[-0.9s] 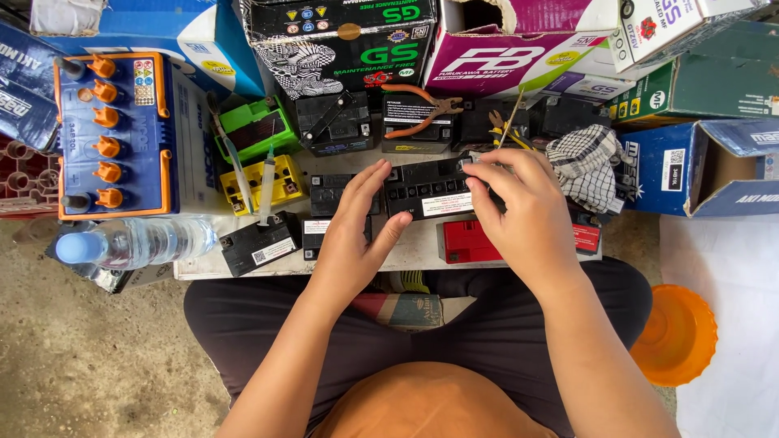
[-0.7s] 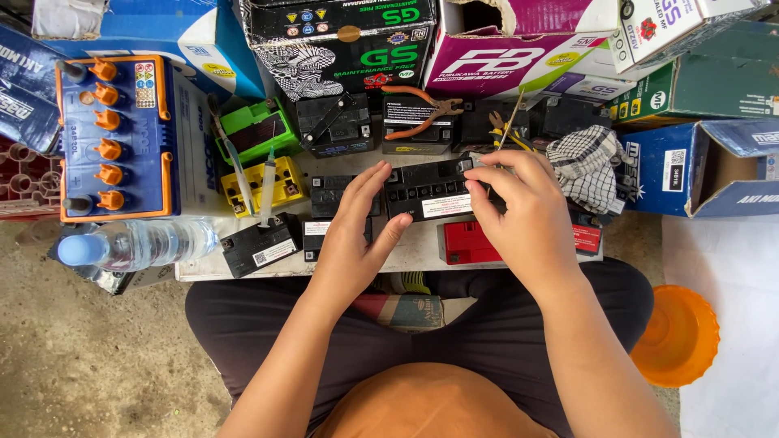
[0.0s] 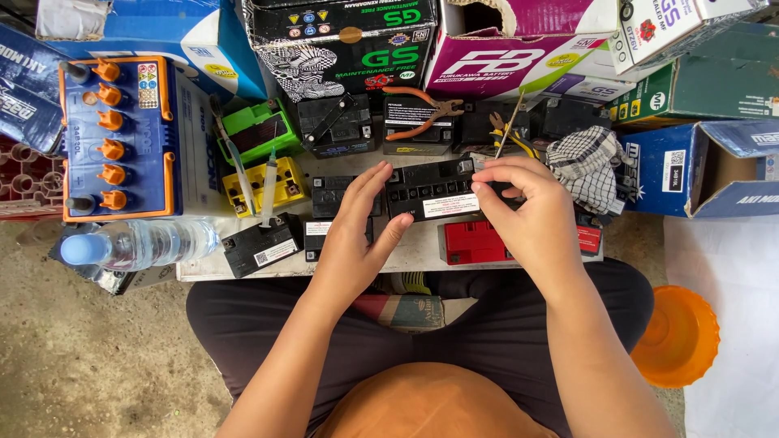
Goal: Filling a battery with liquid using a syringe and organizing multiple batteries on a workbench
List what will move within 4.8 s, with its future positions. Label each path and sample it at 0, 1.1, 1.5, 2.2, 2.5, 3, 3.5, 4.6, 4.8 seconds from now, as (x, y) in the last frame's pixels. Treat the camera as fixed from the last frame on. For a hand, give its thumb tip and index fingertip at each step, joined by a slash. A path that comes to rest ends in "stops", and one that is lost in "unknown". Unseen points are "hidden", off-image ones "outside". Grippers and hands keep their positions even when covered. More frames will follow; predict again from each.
black battery cap strip: (327, 119) (327, 119) (327, 119) (327, 119) (327, 119) (327, 119) (327, 119) (320, 131) (360, 155)
left hand: (412, 218)/(391, 166) (412, 219)/(391, 167) (412, 218)/(390, 167) (411, 218)/(390, 166) (412, 218)/(390, 166) (410, 218)/(390, 166) (409, 216)/(391, 166) (299, 144)/(306, 125) (335, 178)/(324, 139)
right hand: (475, 186)/(474, 178) (481, 193)/(471, 185) (480, 194)/(474, 184) (482, 177)/(479, 177) (478, 180)/(475, 179) (485, 189)/(472, 183) (492, 205)/(468, 185) (513, 234)/(529, 200) (515, 220)/(520, 195)

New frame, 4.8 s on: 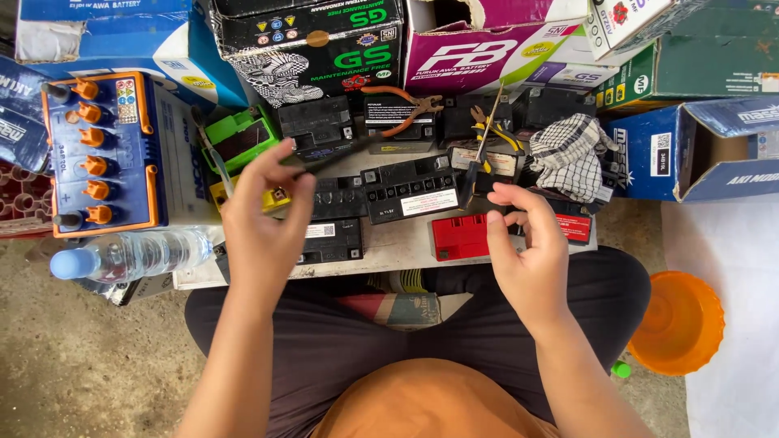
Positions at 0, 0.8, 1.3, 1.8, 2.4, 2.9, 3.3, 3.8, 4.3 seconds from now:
black battery cap strip: (332, 156) (406, 187) (407, 185) (407, 186) (408, 185) (408, 185) hidden hidden hidden
black and white checkered cloth: (570, 155) (570, 155) (570, 155) (570, 155) (566, 147) (597, 154) (419, 185) (425, 197) (407, 201)
left hand: (310, 180)/(294, 143) (371, 194)/(373, 180) (378, 187)/(358, 149) (374, 185)/(370, 154) (379, 188)/(378, 162) (365, 189)/(372, 154) (367, 191)/(355, 148) (365, 189)/(361, 153) (362, 188)/(360, 154)
right hand: (493, 213)/(495, 187) (444, 172)/(450, 167) (444, 171)/(444, 141) (445, 170)/(443, 141) (537, 168)/(579, 134) (607, 177)/(621, 154) (405, 208)/(401, 188) (395, 235)/(385, 215) (392, 227)/(375, 200)

